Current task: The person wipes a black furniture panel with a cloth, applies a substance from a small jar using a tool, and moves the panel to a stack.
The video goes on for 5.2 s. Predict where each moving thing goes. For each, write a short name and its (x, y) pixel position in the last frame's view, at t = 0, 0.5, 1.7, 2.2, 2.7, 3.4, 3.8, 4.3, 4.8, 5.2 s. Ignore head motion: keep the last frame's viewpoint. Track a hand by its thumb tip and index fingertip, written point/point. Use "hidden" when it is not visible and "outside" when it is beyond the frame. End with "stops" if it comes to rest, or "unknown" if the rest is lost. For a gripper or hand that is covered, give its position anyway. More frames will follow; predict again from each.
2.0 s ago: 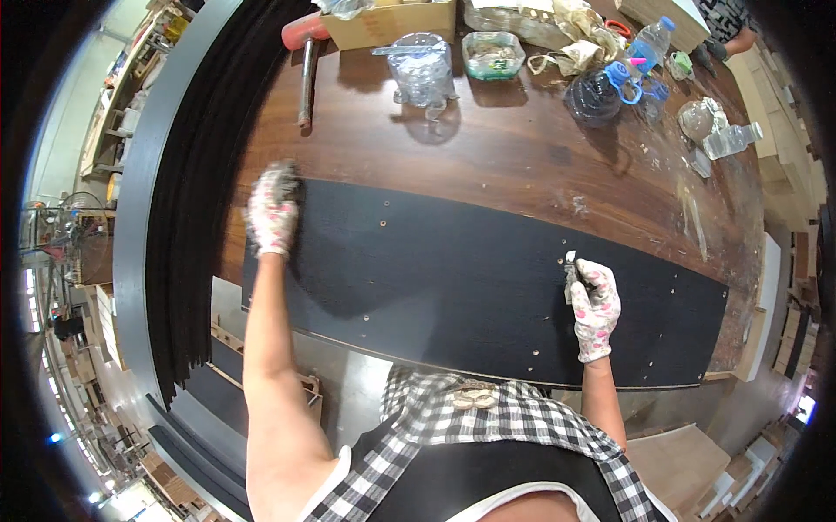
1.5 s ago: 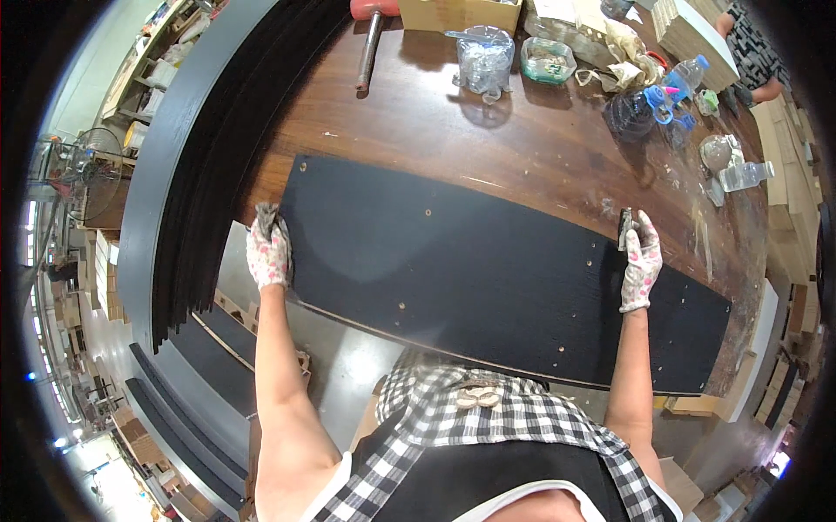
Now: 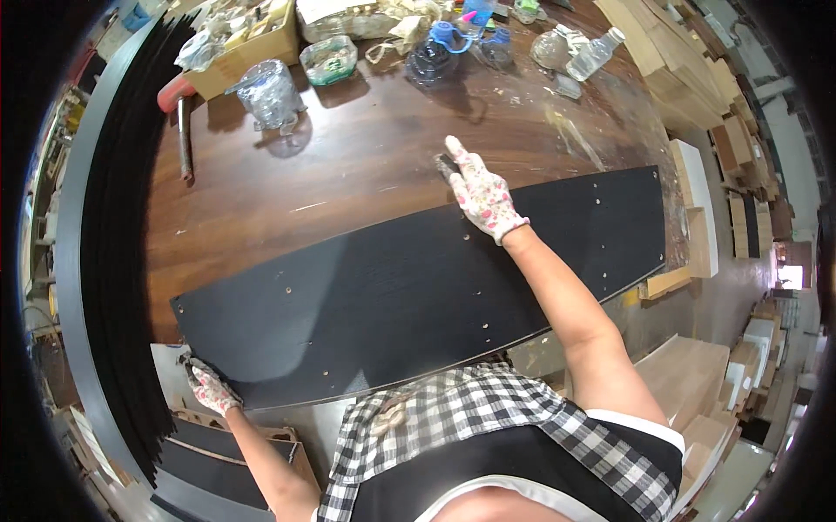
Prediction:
long black furniture panel: (413, 287) (413, 287) (393, 230) (381, 239) (417, 259) (368, 283) stops
crumpled grey cloth: (193, 365) (215, 300) (182, 318) (159, 312) (352, 359) (304, 254) (297, 275) stops
small black scraper tool: (447, 167) (456, 170) (627, 60) (592, 191) (537, 262) (357, 206) (223, 226) (208, 236) (215, 225) (257, 216)
left hand: (197, 366)/(186, 361) (219, 298)/(210, 279) (180, 320)/(170, 296) (142, 301)/(143, 297) (372, 357)/(362, 332) (313, 279)/(296, 244) (314, 305)/(298, 263) (321, 306)/(301, 260) stops
right hand: (453, 178)/(451, 142) (462, 170)/(461, 135) (582, 94)/(619, 54) (593, 218)/(649, 174) (550, 262)/(556, 226) (359, 220)/(353, 195) (231, 231)/(220, 221) (218, 241)/(207, 232) (221, 232)/(211, 219) (265, 223)/(251, 210)

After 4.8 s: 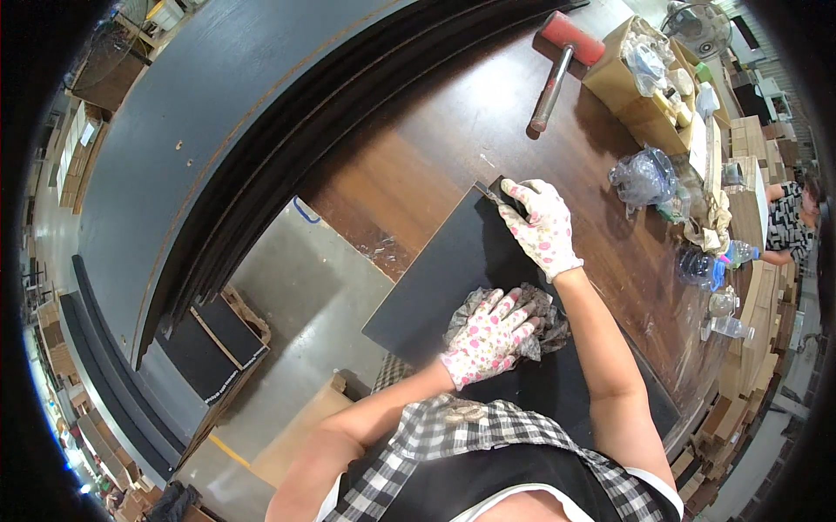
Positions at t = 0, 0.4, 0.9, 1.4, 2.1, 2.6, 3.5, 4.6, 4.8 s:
crumpled grey cloth: (520, 320) (524, 320) (490, 324) (515, 324) (539, 329) (581, 353) (566, 350) stops
small black scraper tool: (503, 194) (538, 233) (498, 201) (569, 277) (645, 355) (658, 373) (676, 408) (678, 411) (667, 398)
left hand: (510, 358)/(538, 316) (503, 357)/(537, 318) (492, 358)/(526, 318) (493, 351)/(530, 318) (519, 348)/(550, 322) (564, 369)/(590, 347) (561, 359)/(573, 333) (561, 362)/(575, 334) (562, 364)/(578, 339)
right hand: (502, 208)/(506, 184) (538, 248)/(539, 223) (501, 215)/(502, 195) (566, 296)/(573, 275) (638, 361)/(645, 351) (654, 380)/(659, 373) (675, 410)/(678, 407) (677, 412)/(679, 411) (666, 400)/(669, 398)

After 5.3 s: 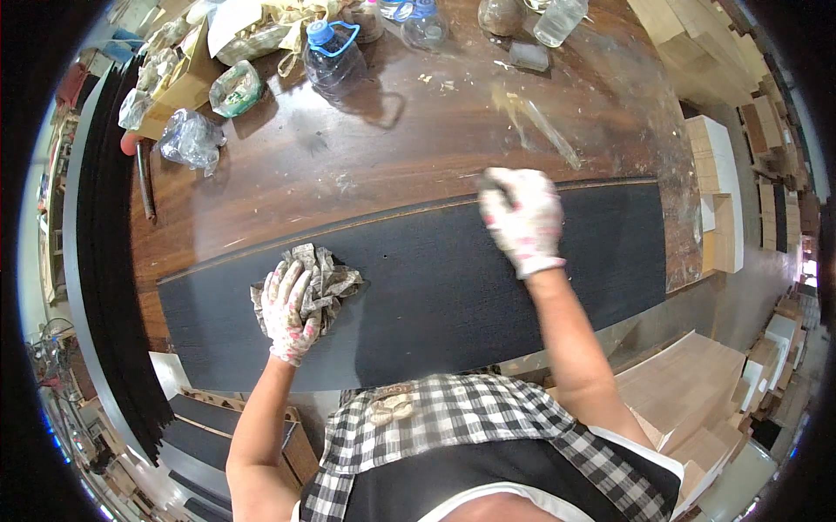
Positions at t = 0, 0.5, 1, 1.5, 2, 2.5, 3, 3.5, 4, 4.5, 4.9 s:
crumpled grey cloth: (313, 283) (314, 279) (292, 312) (257, 328) (258, 327) (262, 309) (305, 283) (353, 272) (348, 270) (351, 262) (363, 261)
small black scraper tool: (490, 185) (420, 228) (290, 246) (205, 263) (191, 269) (248, 244) (527, 197) (651, 185) (655, 180) (666, 305) (630, 316)
left hand: (319, 308)/(308, 272) (318, 300)/(313, 267) (299, 345)/(293, 304) (276, 352)/(260, 313) (279, 351)/(263, 310) (271, 343)/(258, 306) (313, 302)/(300, 268) (351, 291)/(345, 252) (347, 284)/(341, 254) (351, 277)/(344, 242) (368, 275)/(364, 232)
right hand: (489, 194)/(493, 179) (415, 235)/(422, 219) (288, 255)/(293, 243) (207, 272)/(205, 261) (193, 275)/(192, 263) (250, 259)/(249, 241) (524, 205)/(531, 194) (649, 189)/(655, 185) (655, 184)/(655, 180) (663, 313)/(666, 300) (619, 328)/(633, 315)

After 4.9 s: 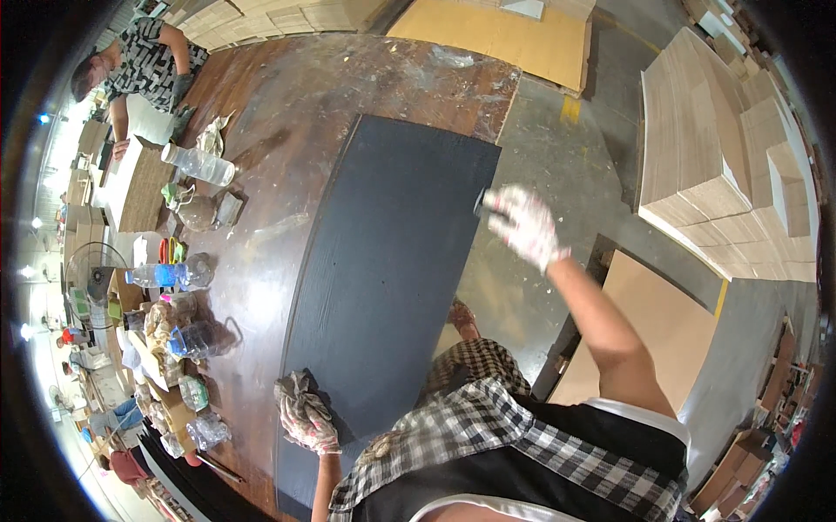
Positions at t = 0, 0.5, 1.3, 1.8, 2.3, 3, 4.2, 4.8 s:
crumpled grey cloth: (302, 398) (300, 399) (304, 461) (297, 479) (300, 464) (410, 474) (355, 477) (354, 466)
small black scraper tool: (486, 205) (484, 211) (386, 413) (362, 450) (365, 459) (360, 471) (369, 448) (477, 245)
left hand: (309, 402)/(288, 386) (306, 405)/(289, 393) (308, 466)/(293, 458) (302, 481)/(289, 475) (304, 467)/(294, 464) (402, 481)/(401, 473) (358, 485)/(347, 477) (357, 474)/(342, 468)
right hand: (493, 224)/(486, 202) (485, 220)/(484, 203) (396, 422)/(397, 415) (378, 456)/(366, 452) (372, 460)/(359, 458) (370, 468)/(356, 473) (380, 451)/(369, 445) (479, 247)/(477, 232)

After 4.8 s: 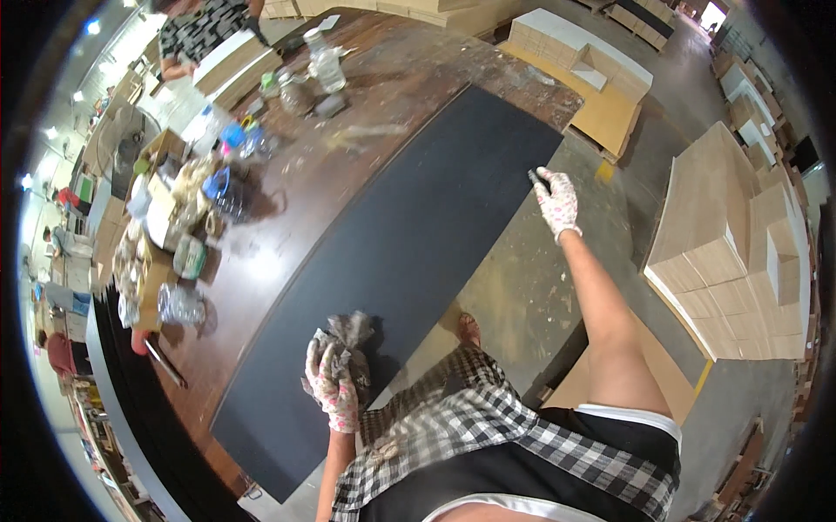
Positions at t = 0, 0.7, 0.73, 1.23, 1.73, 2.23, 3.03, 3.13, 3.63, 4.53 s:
crumpled grey cloth: (345, 350) (453, 117) (464, 110) (487, 246) (332, 413) (248, 472) (404, 148) (430, 124) (501, 106) (236, 447)
small black scraper tool: (537, 180) (591, 317) (592, 321) (578, 227) (408, 252) (376, 269) (507, 188) (537, 176) (567, 168) (363, 235)
left hand: (341, 362)/(331, 345) (456, 132)/(446, 108) (471, 125)/(462, 101) (488, 284)/(498, 241) (347, 427)/(334, 406) (270, 478)/(248, 475) (422, 163)/(395, 141) (448, 139)/(424, 116) (510, 121)/(499, 96) (258, 457)/(245, 456)
right hand: (538, 182)/(540, 170) (587, 314)/(591, 305) (590, 319)/(594, 310) (577, 235)/(580, 220) (417, 259)/(408, 245) (386, 273)/(372, 261) (513, 198)/(511, 181) (540, 188)/(538, 170) (572, 174)/(571, 160) (369, 240)/(356, 221)

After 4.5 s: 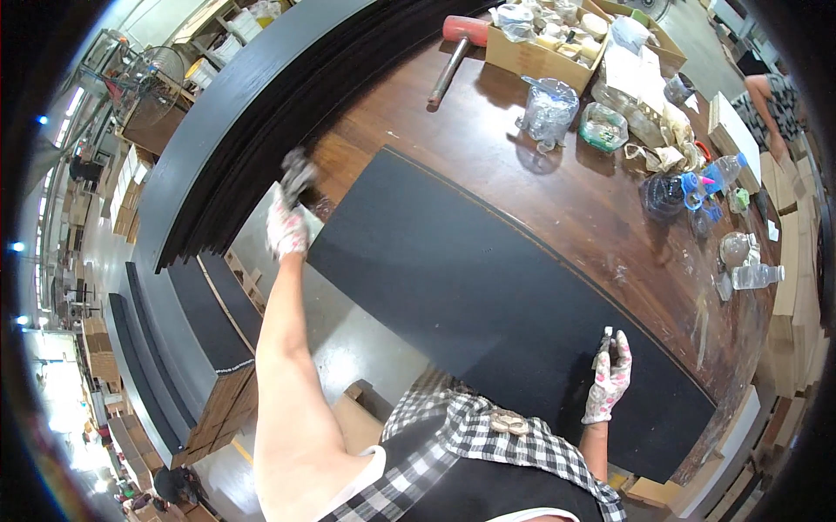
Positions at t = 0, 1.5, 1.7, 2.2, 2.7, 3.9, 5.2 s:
long black furniture panel: (509, 320) (583, 251) (570, 237) (561, 245) (563, 259) (541, 271) (545, 328)
crumpled grey cloth: (297, 176) (644, 236) (529, 164) (316, 129) (330, 158) (316, 206) (335, 215)
small black scraper tool: (607, 345) (782, 326) (763, 290) (769, 284) (767, 284) (637, 330) (603, 124)
left hand: (293, 209)/(287, 190) (678, 309)/(714, 272) (612, 221)/(626, 196) (295, 105)/(307, 97) (323, 127)/(335, 121) (317, 172)/(320, 164) (328, 195)/(327, 188)
right hand: (603, 353)/(621, 334) (754, 289)/(781, 277) (755, 289)/(778, 280) (750, 296)/(774, 293) (737, 275)/(757, 267) (627, 337)/(645, 324) (598, 131)/(605, 126)

